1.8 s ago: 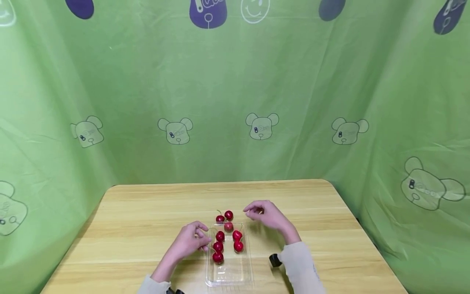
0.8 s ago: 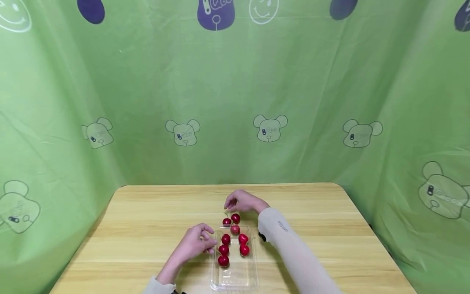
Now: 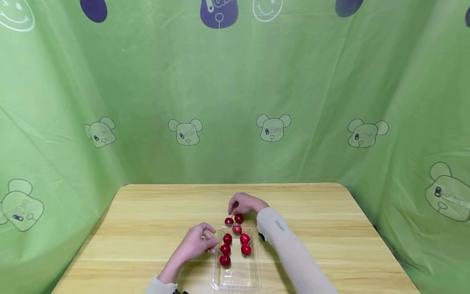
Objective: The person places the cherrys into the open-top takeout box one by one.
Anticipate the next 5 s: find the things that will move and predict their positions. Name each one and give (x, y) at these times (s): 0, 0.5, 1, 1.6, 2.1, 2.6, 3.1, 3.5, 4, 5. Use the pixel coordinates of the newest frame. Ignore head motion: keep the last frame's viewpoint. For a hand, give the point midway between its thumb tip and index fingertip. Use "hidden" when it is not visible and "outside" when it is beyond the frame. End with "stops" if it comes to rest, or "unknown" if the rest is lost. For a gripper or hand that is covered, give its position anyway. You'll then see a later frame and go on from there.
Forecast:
red cherry: (228, 221) (227, 221) (225, 210) (226, 209) (228, 208) (228, 212) (229, 210) (229, 210) (230, 212) (234, 221)
right hand: (243, 213) (247, 213) (249, 213) (249, 212) (250, 210) (251, 208) (252, 206) (252, 206) (254, 208) (258, 217)

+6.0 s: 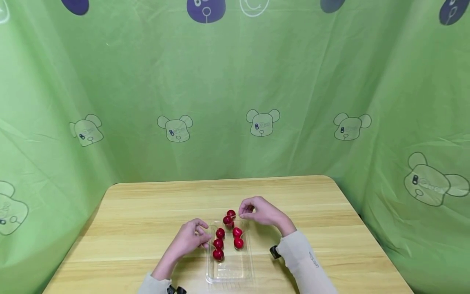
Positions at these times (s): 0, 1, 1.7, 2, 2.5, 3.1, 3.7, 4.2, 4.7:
right hand: (252, 216) (253, 219) (254, 221) (253, 221) (253, 222) (251, 222) stops

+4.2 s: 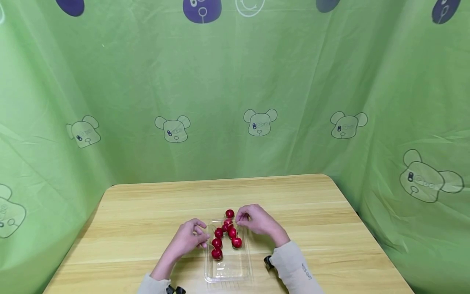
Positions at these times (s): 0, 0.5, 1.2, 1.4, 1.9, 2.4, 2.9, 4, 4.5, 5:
clear plastic takeout box: (228, 251) (228, 251) (228, 251) (228, 251) (228, 251) (228, 251) (228, 251) (233, 251) (237, 250) (239, 250)
left hand: (220, 230) (220, 230) (221, 231) (221, 230) (221, 231) (221, 231) (221, 231) (225, 215) (232, 217) (234, 219)
right hand: (249, 222) (248, 224) (247, 225) (247, 225) (247, 225) (249, 220) (252, 216) (254, 218) (257, 218) (259, 217)

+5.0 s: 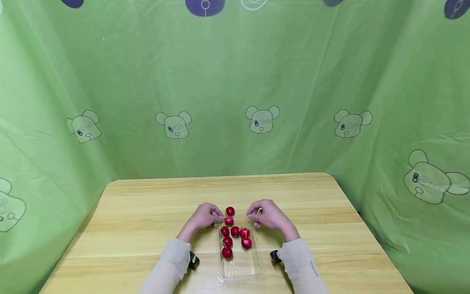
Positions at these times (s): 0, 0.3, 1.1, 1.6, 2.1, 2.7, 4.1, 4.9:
red cherry: (230, 212) (230, 212) (230, 212) (229, 210) (228, 207) (225, 203) (225, 206) (228, 212)
left hand: (234, 217) (234, 215) (235, 216) (234, 213) (233, 211) (230, 208) (230, 210) (231, 215)

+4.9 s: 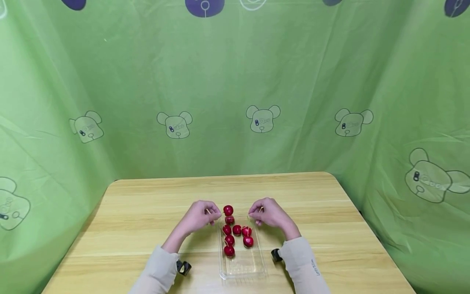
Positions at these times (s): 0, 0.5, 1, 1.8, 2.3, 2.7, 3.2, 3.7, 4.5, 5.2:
red cherry: (228, 211) (229, 214) (230, 215) (230, 219) (233, 222) (234, 225) (235, 229) (235, 233) stops
left hand: (232, 214) (232, 218) (233, 219) (234, 222) (236, 225) (237, 225) (239, 226) (241, 227) stops

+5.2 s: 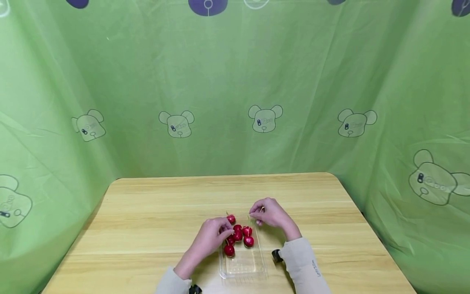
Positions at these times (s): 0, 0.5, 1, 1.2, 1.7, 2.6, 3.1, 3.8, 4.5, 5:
left hand: (245, 230) (245, 230) (245, 231) (245, 232) (245, 231) (232, 207) (233, 204) (239, 211) (238, 213) (237, 214)

